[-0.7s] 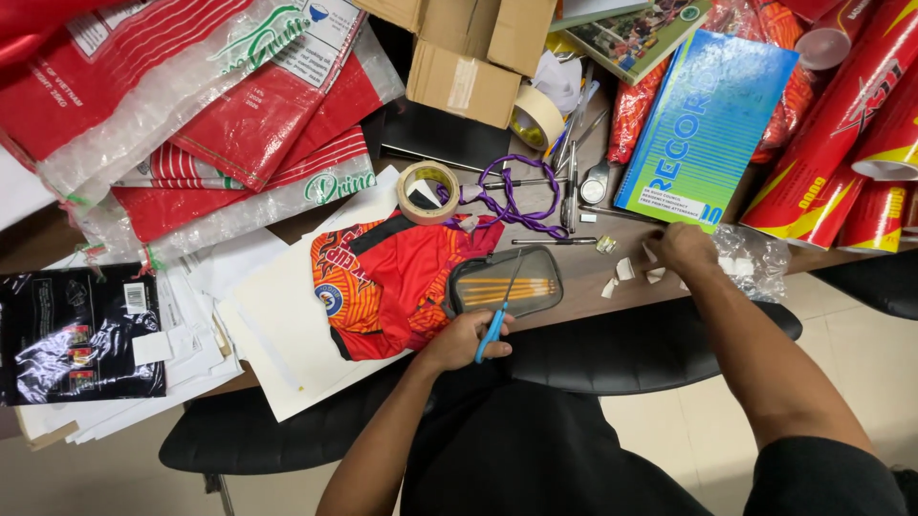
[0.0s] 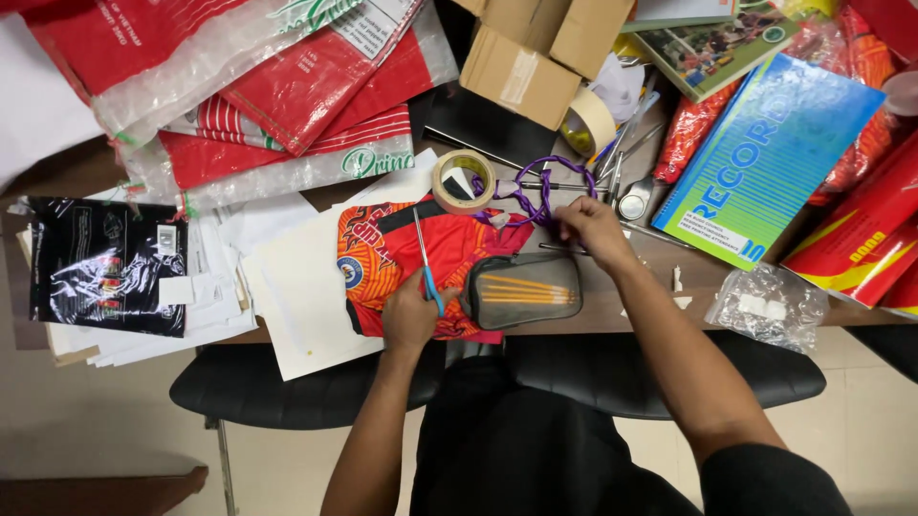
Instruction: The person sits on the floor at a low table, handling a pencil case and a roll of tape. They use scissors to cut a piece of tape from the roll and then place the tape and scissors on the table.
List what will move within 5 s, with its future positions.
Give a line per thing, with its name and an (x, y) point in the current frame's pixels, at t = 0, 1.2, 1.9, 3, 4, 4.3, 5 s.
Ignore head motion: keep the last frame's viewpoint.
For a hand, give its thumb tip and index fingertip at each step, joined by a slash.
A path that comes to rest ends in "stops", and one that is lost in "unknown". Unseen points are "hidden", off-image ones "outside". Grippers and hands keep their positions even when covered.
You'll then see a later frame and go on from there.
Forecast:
blue-handled scissors: (427, 269) (391, 260) (391, 260) (423, 240) (433, 291) (406, 282) (407, 275)
roll of beige masking tape: (463, 181) (448, 190) (481, 257) (591, 296) (514, 258) (501, 266) (490, 275)
left hand: (458, 292)/(427, 268) (422, 266)/(419, 252) (479, 298)/(476, 274) (442, 265)/(425, 243) (428, 323)/(435, 274) (403, 308)/(419, 259) (404, 289)/(429, 252)
right hand: (560, 210)/(565, 222) (460, 229)/(466, 224) (512, 263)/(519, 223) (600, 281)/(606, 276) (526, 231)/(529, 227) (515, 235)/(518, 229) (496, 240)/(496, 234)

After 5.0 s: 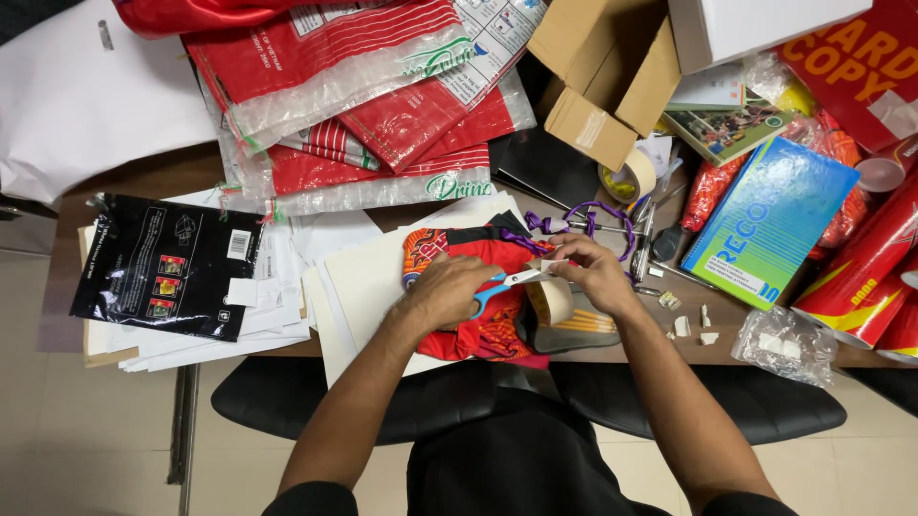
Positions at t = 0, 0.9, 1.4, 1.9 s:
blue-handled scissors: (503, 284) (497, 287) (482, 293) (439, 260)
roll of beige masking tape: (549, 300) (541, 303) (530, 306) (479, 285)
left hand: (472, 306)/(498, 273) (463, 302)/(491, 279) (449, 318)/(469, 280) (444, 293)/(420, 256)
right hand: (555, 268)/(555, 262) (543, 270)/(544, 267) (540, 267)/(542, 263) (534, 268)/(537, 265)

